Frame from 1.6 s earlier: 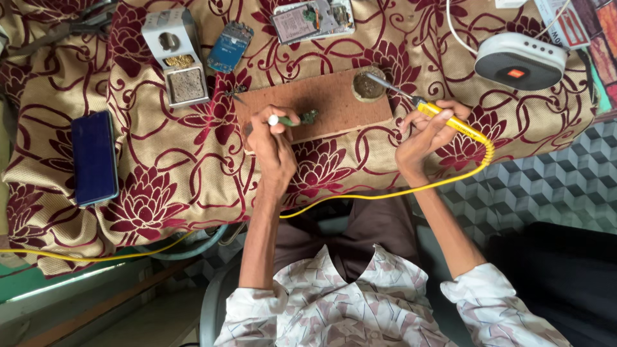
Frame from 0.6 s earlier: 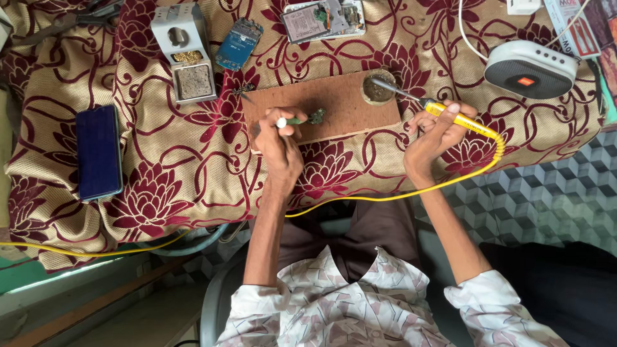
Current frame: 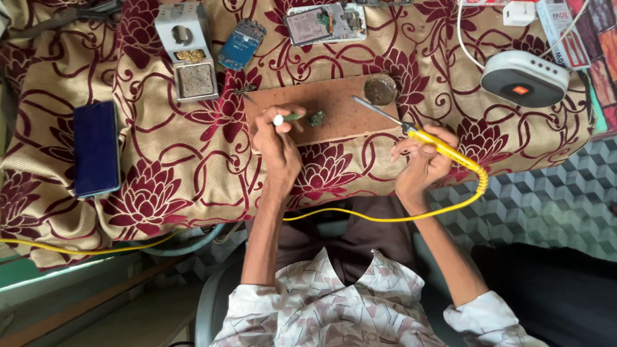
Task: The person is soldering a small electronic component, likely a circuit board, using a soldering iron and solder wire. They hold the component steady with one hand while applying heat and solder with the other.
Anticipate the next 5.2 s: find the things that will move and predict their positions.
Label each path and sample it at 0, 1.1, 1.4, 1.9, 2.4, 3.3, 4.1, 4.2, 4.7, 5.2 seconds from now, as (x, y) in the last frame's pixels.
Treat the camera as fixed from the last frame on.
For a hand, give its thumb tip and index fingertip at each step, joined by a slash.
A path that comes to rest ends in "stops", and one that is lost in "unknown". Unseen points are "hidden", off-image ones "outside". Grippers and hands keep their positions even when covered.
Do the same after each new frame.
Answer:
yellow soldering iron: (418, 135) (412, 133) (409, 134) (411, 136) (403, 136) (390, 140) (390, 139) (391, 139) (391, 140) (372, 118)
green and white screwdriver: (289, 118) (300, 121) (290, 115) (303, 121) (282, 127) stops
small green circuit board: (315, 119) (321, 123) (319, 122) (318, 122) (316, 126) (315, 132) stops
left hand: (282, 120)/(287, 113) (285, 122)/(293, 120) (277, 117)/(282, 114) (291, 121)/(296, 121) (269, 125)/(280, 118) (291, 135)/(261, 96) stops
right hand: (432, 146)/(427, 129) (421, 143)/(417, 128) (421, 146)/(414, 128) (425, 145)/(416, 130) (420, 133)/(410, 130) (404, 134)/(396, 132) (407, 133)/(398, 131) (409, 132)/(399, 131) (407, 130)/(400, 131) (371, 103)/(376, 123)

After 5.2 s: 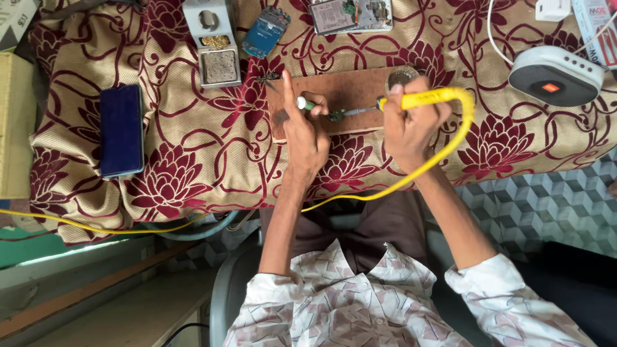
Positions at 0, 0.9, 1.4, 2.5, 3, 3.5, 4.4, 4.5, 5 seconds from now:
yellow soldering iron: (395, 102) (391, 81) (383, 71) (391, 94) (390, 92) (388, 96) (391, 98) (390, 100) (436, 100)
green and white screwdriver: (310, 106) (313, 106) (276, 116) stops
dark blue smartphone: (121, 130) (121, 130) (121, 130) (140, 123) (137, 127) (150, 132) (153, 135) (153, 131) (151, 136)
left hand: (310, 121)/(281, 73) (315, 111)/(306, 78) (239, 131)/(265, 111) (156, 134)/(118, 128) (160, 138)/(104, 133) (165, 142)/(128, 138) (171, 146)/(127, 139) (171, 144)/(123, 136) (261, 128)/(228, 116)
right hand: (394, 87)/(398, 108) (375, 72)/(386, 95) (365, 70)/(385, 57) (374, 83)/(385, 104) (375, 81)/(388, 104) (371, 84)/(384, 107) (374, 88)/(383, 107) (373, 89)/(383, 106) (429, 98)/(438, 92)

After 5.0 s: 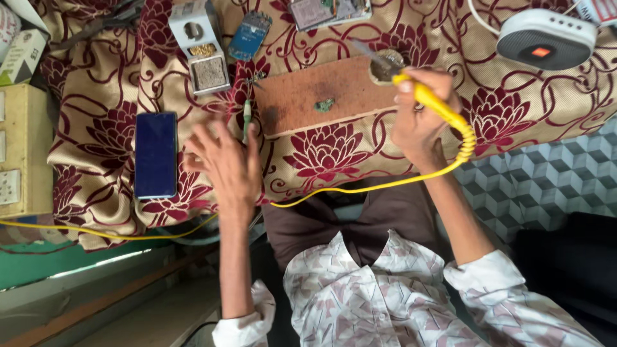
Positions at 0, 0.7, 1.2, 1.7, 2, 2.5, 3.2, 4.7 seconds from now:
yellow soldering iron: (410, 85) (455, 82) (453, 81) (438, 90) (439, 91) (436, 95) (443, 91) (400, 104)
green and white screwdriver: (247, 117) (232, 109) (276, 108) (292, 97) (283, 92) (292, 97) (278, 103) (277, 101)
small green circuit board: (324, 105) (324, 105) (324, 105) (318, 92) (315, 96) (315, 93) (314, 102) (311, 99)
left hand: (251, 130)/(219, 122) (236, 129)/(224, 125) (271, 109)/(279, 105) (292, 103)/(297, 97) (283, 97)/(287, 91) (284, 101)/(291, 96) (272, 110)/(282, 100) (277, 107)/(282, 103)
right hand: (402, 84)/(411, 77) (446, 85)/(459, 78) (446, 85)/(455, 75) (434, 92)/(443, 82) (438, 95)/(445, 83) (429, 99)/(436, 88) (444, 99)/(446, 85) (414, 98)/(407, 96)

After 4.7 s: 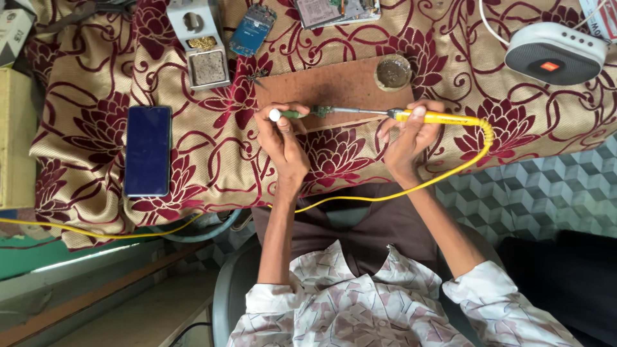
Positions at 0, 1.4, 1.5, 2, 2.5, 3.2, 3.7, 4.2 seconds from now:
right hand: (422, 110)/(415, 108) (410, 116)/(404, 113) (409, 115)/(403, 112) (412, 115)/(404, 113) (413, 114)/(405, 113) (411, 114)/(403, 114) (412, 113)/(404, 113) (403, 104)/(398, 114)

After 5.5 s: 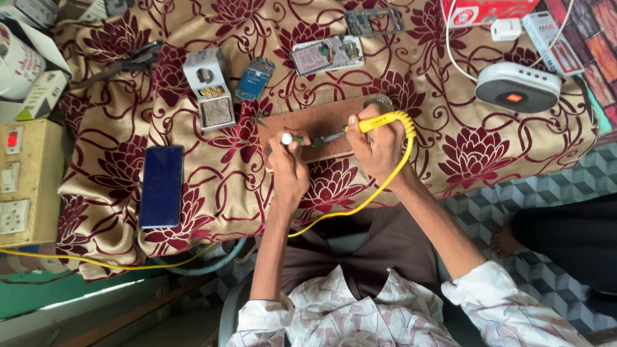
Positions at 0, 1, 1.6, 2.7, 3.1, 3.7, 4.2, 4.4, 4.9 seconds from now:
yellow soldering iron: (366, 125) (445, 125) (427, 131) (390, 136) (390, 137) (390, 138) (389, 134) (392, 138) (387, 134)
green and white screwdriver: (297, 140) (294, 139) (288, 138) (290, 134) (289, 134) (287, 138) (289, 136) (287, 139) (284, 134)
right hand: (351, 118)/(361, 128) (452, 122)/(444, 123) (443, 124)/(428, 126) (401, 128)/(392, 134) (402, 126)/(392, 134) (400, 128)/(391, 135) (399, 128)/(392, 133) (403, 129)/(394, 134) (398, 127)/(390, 132)

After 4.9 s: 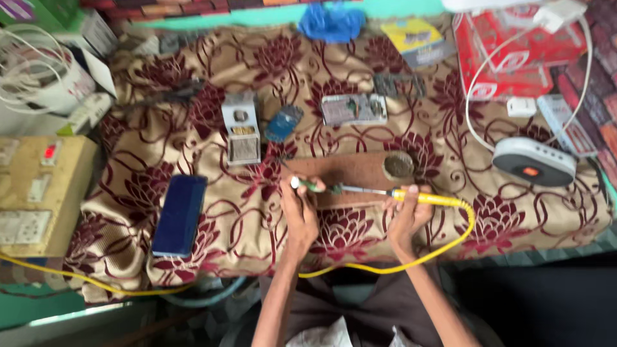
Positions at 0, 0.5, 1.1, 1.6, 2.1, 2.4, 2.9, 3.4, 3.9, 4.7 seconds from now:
yellow soldering iron: (403, 195) (406, 197) (407, 199) (406, 199) (397, 192) (394, 176) (378, 171) (456, 190) (443, 191) (407, 203)
right hand: (413, 190)/(406, 193) (418, 191)/(408, 194) (418, 191)/(408, 195) (418, 192)/(407, 196) (403, 180)/(397, 187) (382, 168)/(385, 179) (364, 169)/(375, 181) (468, 190)/(456, 190) (459, 189)/(449, 189) (409, 198)/(406, 196)

